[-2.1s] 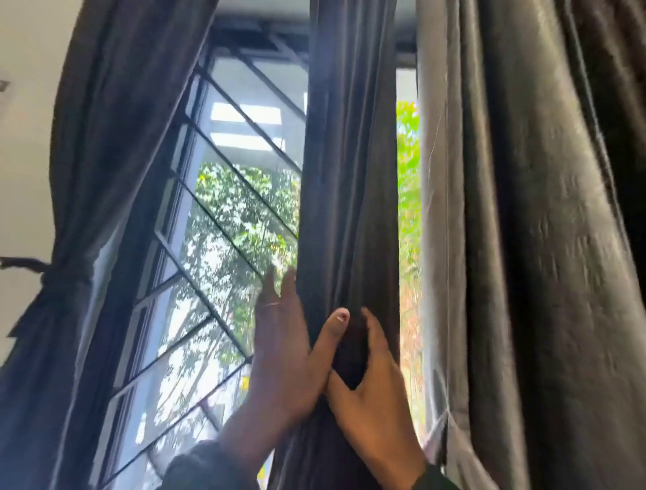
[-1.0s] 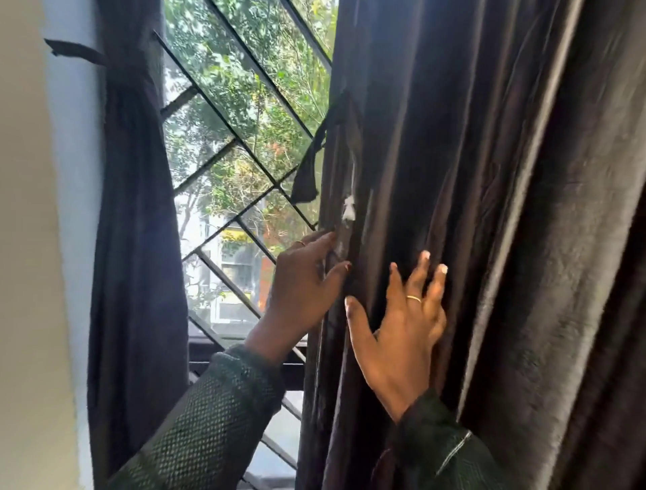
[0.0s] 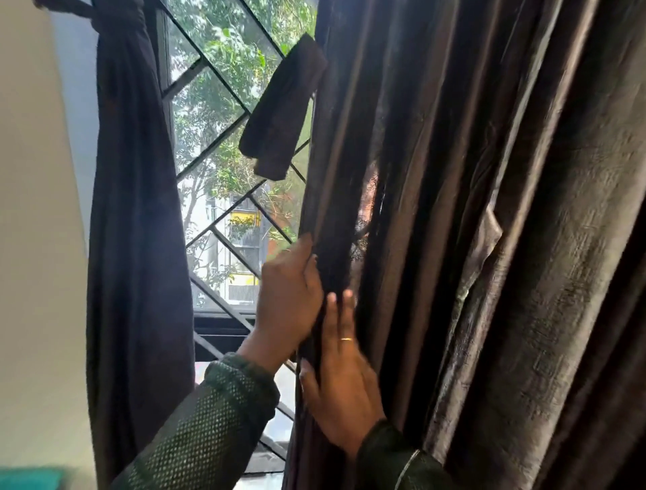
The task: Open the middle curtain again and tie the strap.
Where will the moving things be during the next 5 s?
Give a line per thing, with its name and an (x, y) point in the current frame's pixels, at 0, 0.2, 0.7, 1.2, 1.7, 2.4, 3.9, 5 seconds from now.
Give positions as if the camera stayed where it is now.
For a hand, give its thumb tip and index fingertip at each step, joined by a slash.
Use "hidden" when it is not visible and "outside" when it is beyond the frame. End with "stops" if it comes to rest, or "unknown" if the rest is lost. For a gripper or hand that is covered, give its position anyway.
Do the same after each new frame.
dark brown curtain: (384, 222) (356, 229) (375, 242) (393, 249) (387, 254) (398, 252) (355, 217) (371, 194)
left hand: (306, 260)/(314, 246) (269, 255)/(276, 232) (292, 268)/(301, 249) (346, 262)/(334, 262) (305, 259)/(308, 262) (333, 261)/(337, 268) (335, 273)/(340, 279) (358, 320)/(362, 272)
right hand: (304, 355)/(333, 290) (349, 290)/(399, 239) (317, 342)/(334, 282) (315, 364)/(320, 313) (378, 307)/(447, 264) (313, 350)/(347, 290) (315, 335)/(332, 274) (342, 212)/(349, 223)

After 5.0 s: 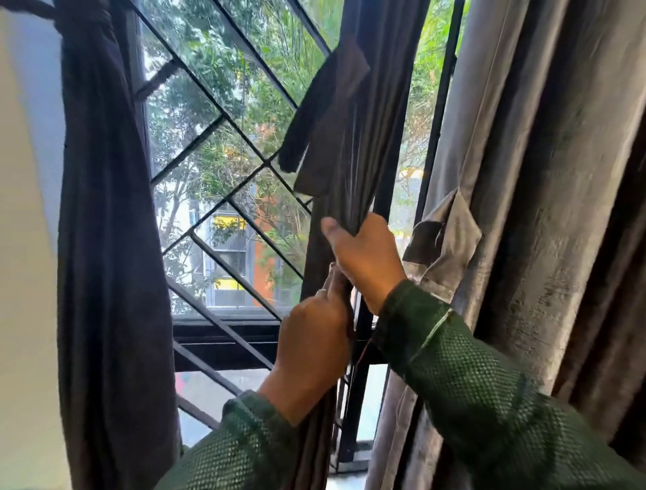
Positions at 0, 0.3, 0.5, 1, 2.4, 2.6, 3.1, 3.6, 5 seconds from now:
dark brown curtain: (348, 197) (353, 204) (353, 191) (365, 184) (326, 138) (321, 123) (335, 88) (364, 179) (316, 112)
dark brown curtain strap: (323, 121) (323, 121) (336, 107) (371, 86) (250, 86) outside (184, 11) (406, 114) (359, 27)
left hand: (339, 324)/(342, 275) (346, 243)/(351, 239) (321, 169)/(331, 154) (347, 121)/(355, 103) (313, 81)/(307, 33) (288, 67)/(310, 54) (298, 33)/(284, 25) (399, 91)/(415, 50) (340, 39)/(326, 26)
right hand: (319, 216)/(327, 227) (351, 218)/(346, 237) (345, 219)/(348, 240) (364, 219)/(373, 240) (286, 191)/(296, 196) (434, 96)/(407, 117) (373, 84)/(364, 76) (405, 77)/(390, 73) (350, 30)/(343, 32)

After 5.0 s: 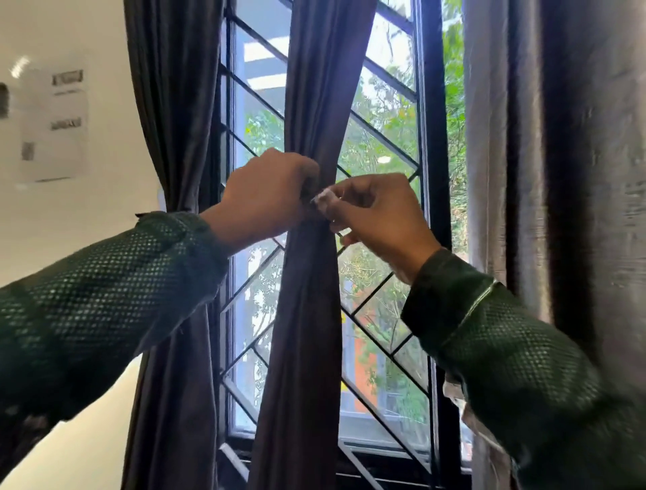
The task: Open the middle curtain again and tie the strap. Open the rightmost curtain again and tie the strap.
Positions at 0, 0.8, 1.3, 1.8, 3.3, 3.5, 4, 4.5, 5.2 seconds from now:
dark brown curtain: (311, 253) (332, 255) (327, 260) (334, 258) (351, 116) (351, 116) (351, 116) (351, 116) outside
dark brown curtain strap: (319, 198) (335, 166) (321, 213) (338, 217) (347, 216) (347, 216) (347, 216) hidden hidden
silver-grey curtain: (550, 232) (550, 232) (550, 232) (550, 232) (550, 232) (550, 232) (550, 232) (596, 28) (591, 22)
left hand: (324, 198)/(310, 193) (328, 189)/(319, 168) (333, 198)/(327, 212) (326, 217)/(342, 229) (423, 0)/(425, 7) outside/(456, 4) (487, 16)/(475, 14) (526, 22)/(504, 18) (426, 20)/outside
right hand: (319, 198)/(316, 199) (320, 163)/(325, 173) (320, 225)/(329, 219) (338, 225)/(339, 222) (404, 15)/(439, 42) (441, 20)/(472, 37) outside outside outside

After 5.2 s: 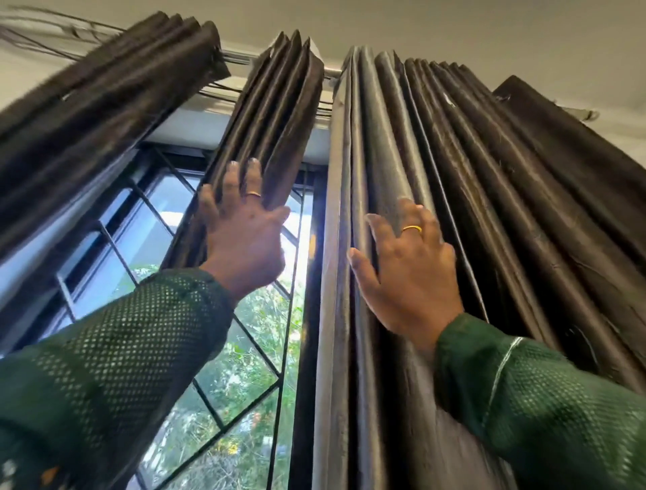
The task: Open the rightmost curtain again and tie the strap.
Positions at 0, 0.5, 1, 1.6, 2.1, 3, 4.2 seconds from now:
dark brown curtain: (252, 152) (156, 227) (79, 213) (201, 232) (266, 188) (184, 108) (188, 129)
silver-grey curtain: (368, 293) (340, 235) (276, 223) (295, 193) (329, 163) (308, 146) (381, 229)
left hand: (278, 240)/(289, 202) (158, 202)/(178, 194) (64, 212)/(96, 191) (226, 186)/(257, 184) (263, 117)/(289, 101) (219, 184)/(200, 129) (363, 180)/(404, 231)
right hand: (350, 244)/(368, 208) (310, 270)/(334, 219) (293, 267)/(321, 247) (321, 250)/(336, 215) (306, 231)/(337, 221) (330, 199)/(343, 154) (369, 205)/(345, 230)

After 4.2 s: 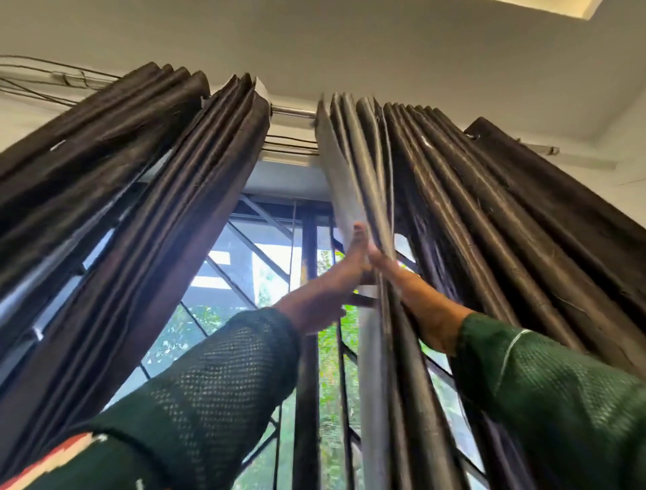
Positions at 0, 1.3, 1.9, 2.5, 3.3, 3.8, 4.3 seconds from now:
silver-grey curtain: (382, 283) (262, 295) (248, 300) (327, 333) outside (327, 347) (311, 293)
left hand: (357, 226)/(398, 272) (257, 214)/(253, 211) (248, 218)/(246, 223) (332, 342)/(331, 327) outside/(244, 471) (314, 314)/(332, 312) (292, 205)/(281, 221)
right hand: (363, 249)/(340, 272) (230, 257)/(236, 241) (225, 251)/(226, 260) (312, 413)/(323, 364) outside (260, 237)/(301, 200) (326, 209)/(345, 183)

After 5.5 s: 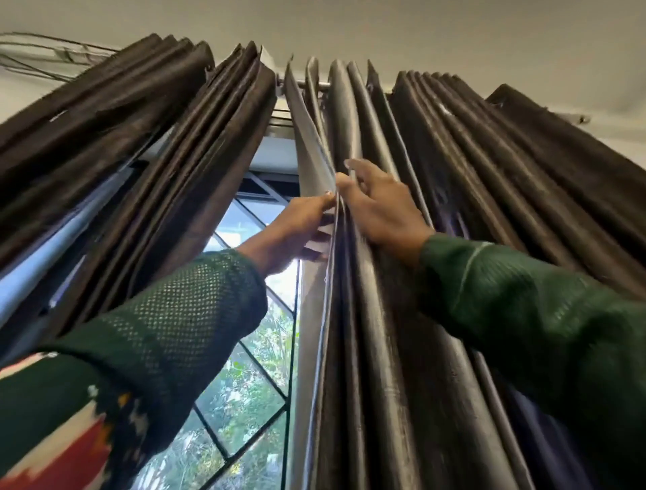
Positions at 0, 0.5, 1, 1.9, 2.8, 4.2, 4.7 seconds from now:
silver-grey curtain: (373, 283) (357, 266) (422, 267) (411, 439) outside hidden hidden
left hand: (340, 195)/(355, 216) (226, 213)/(244, 219) (309, 190)/(317, 200) outside unknown
right hand: (335, 173)/(346, 158) (344, 181)/(350, 177) (405, 205)/(399, 182) outside unknown

